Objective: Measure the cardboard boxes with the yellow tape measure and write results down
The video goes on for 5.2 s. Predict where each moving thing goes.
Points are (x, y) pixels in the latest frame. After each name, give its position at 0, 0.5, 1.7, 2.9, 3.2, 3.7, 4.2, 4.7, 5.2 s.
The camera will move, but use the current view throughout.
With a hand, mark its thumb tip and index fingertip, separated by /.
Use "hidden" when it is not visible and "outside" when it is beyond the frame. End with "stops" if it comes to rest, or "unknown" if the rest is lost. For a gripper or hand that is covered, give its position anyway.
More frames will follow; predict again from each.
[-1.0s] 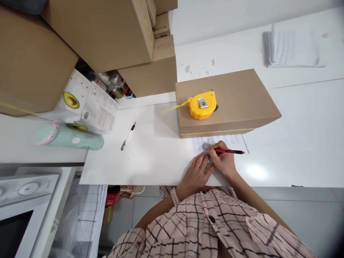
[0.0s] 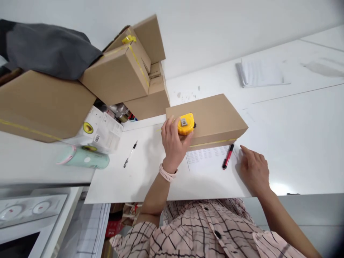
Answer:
yellow tape measure: (186, 124) (214, 166) (155, 125) (226, 173) (207, 175) (166, 150) (208, 166) (218, 177) (216, 149)
oblong cardboard box with yellow tape: (207, 122) (207, 122) (207, 122) (207, 122) (207, 122) (206, 123) (202, 117) (200, 116) (198, 117)
left hand: (192, 132)/(182, 119) (230, 183)/(214, 143) (156, 120)/(153, 117) (235, 174)/(229, 165) (220, 186)/(207, 162) (170, 150)/(166, 140) (223, 175)/(209, 157) (238, 187)/(222, 172) (232, 151)/(219, 142)
right hand: (244, 158)/(240, 146) (242, 158)/(227, 157) (225, 104)/(223, 108) (193, 99)/(201, 105) (219, 74)/(210, 87) (242, 109)/(236, 98) (221, 86)/(211, 88) (220, 91)/(203, 89) (221, 92)/(204, 90)

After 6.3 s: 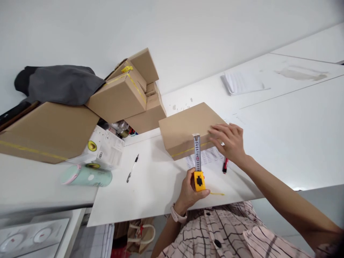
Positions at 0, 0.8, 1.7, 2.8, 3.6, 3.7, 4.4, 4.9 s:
yellow tape measure: (199, 181) (196, 182) (176, 130) stops
red and black pen: (225, 165) (226, 159) (242, 173) (219, 166) stops
left hand: (211, 192)/(199, 171) (207, 190)/(185, 168) (222, 198)/(210, 177) (229, 211)/(212, 177) stops
right hand: (212, 138)/(209, 132) (225, 157)/(229, 154) (232, 163)/(227, 166) (203, 163)/(210, 169) stops

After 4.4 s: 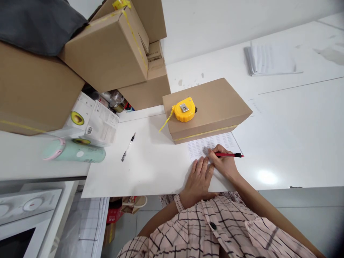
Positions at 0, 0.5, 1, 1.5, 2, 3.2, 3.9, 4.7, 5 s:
yellow tape measure: (185, 110) (185, 110) (185, 110) (185, 110) (184, 110) (151, 112) (151, 112) (224, 151) (227, 154)
red and black pen: (227, 155) (228, 154) (228, 154) (241, 156) (233, 154) stops
left hand: (224, 197)/(213, 164) (224, 196)/(213, 164) (225, 197)/(213, 164) (223, 190)/(214, 168) (194, 118)/(179, 98) (148, 108)/(144, 105) (149, 108)/(146, 105) (239, 145)/(231, 143) (240, 149)/(233, 145)
right hand: (208, 150)/(215, 157) (209, 149)/(215, 156) (209, 149)/(215, 157) (234, 156)/(231, 144) (246, 151)/(241, 143) (231, 90)/(232, 92) (232, 92)/(237, 102) unknown

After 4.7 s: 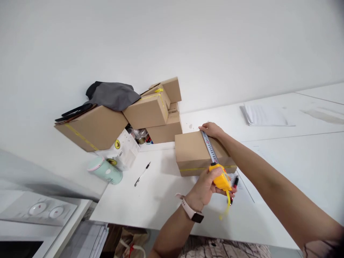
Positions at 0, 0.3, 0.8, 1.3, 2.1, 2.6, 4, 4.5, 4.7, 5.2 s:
yellow tape measure: (220, 178) (223, 182) (178, 183) (177, 155) (217, 203) (223, 189) (212, 221) (212, 218) (214, 222) (191, 185)
oblong cardboard box with yellow tape: (203, 153) (203, 153) (203, 153) (214, 145) (210, 146) (210, 148) (204, 158) (204, 152) stops
left hand: (223, 168)/(226, 173) (226, 173)/(228, 175) (187, 184)/(178, 172) (185, 155)/(179, 150) (228, 207)/(218, 190) (237, 193)/(223, 175) (220, 242)/(209, 203) (221, 238)/(210, 201) (224, 239)/(209, 200) (204, 193)/(177, 171)

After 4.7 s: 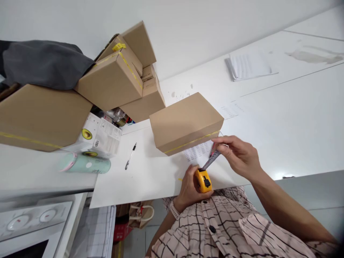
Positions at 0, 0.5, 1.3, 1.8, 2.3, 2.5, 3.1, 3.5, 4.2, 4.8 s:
yellow tape measure: (203, 181) (176, 162) (179, 117) (194, 110) (209, 111) stops
red and black pen: (217, 149) (214, 148) (235, 150) (242, 153) (242, 157) (242, 159) (246, 162) (242, 160) stops
oblong cardboard box with yellow tape: (185, 123) (185, 123) (188, 121) (202, 114) (212, 115) stops
left hand: (212, 192)/(197, 165) (190, 167)/(155, 155) (186, 124)/(179, 109) (201, 117)/(195, 102) (213, 119)/(208, 101) (210, 124)/(207, 112) (230, 191)/(225, 170) stops
right hand: (216, 148)/(209, 143) (210, 148)/(217, 142) (232, 158)/(229, 150) (238, 162)/(234, 154) unknown

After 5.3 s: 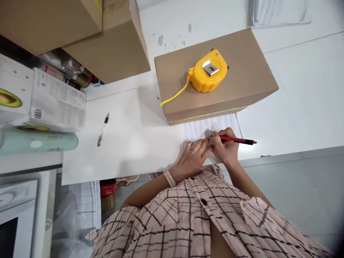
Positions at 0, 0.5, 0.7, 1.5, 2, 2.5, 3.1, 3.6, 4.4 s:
yellow tape measure: (209, 71) (209, 71) (209, 71) (209, 71) (209, 71) (203, 76) (215, 126) (152, 96) (142, 83)
left hand: (211, 165)/(211, 145) (211, 164)/(211, 145) (211, 164)/(211, 145) (212, 165)/(211, 146) (207, 165)/(206, 148) (213, 103)/(210, 73) (237, 134)/(221, 88) (151, 91)/(143, 70) (133, 72)/(138, 71)
right hand: (213, 132)/(218, 139) (212, 131)/(218, 138) (213, 131)/(218, 138) (215, 131)/(220, 139) (231, 137)/(228, 129) (235, 135)/(236, 122) (265, 128)/(247, 118) (334, 46)/(305, 59) (253, 54)/(242, 67)

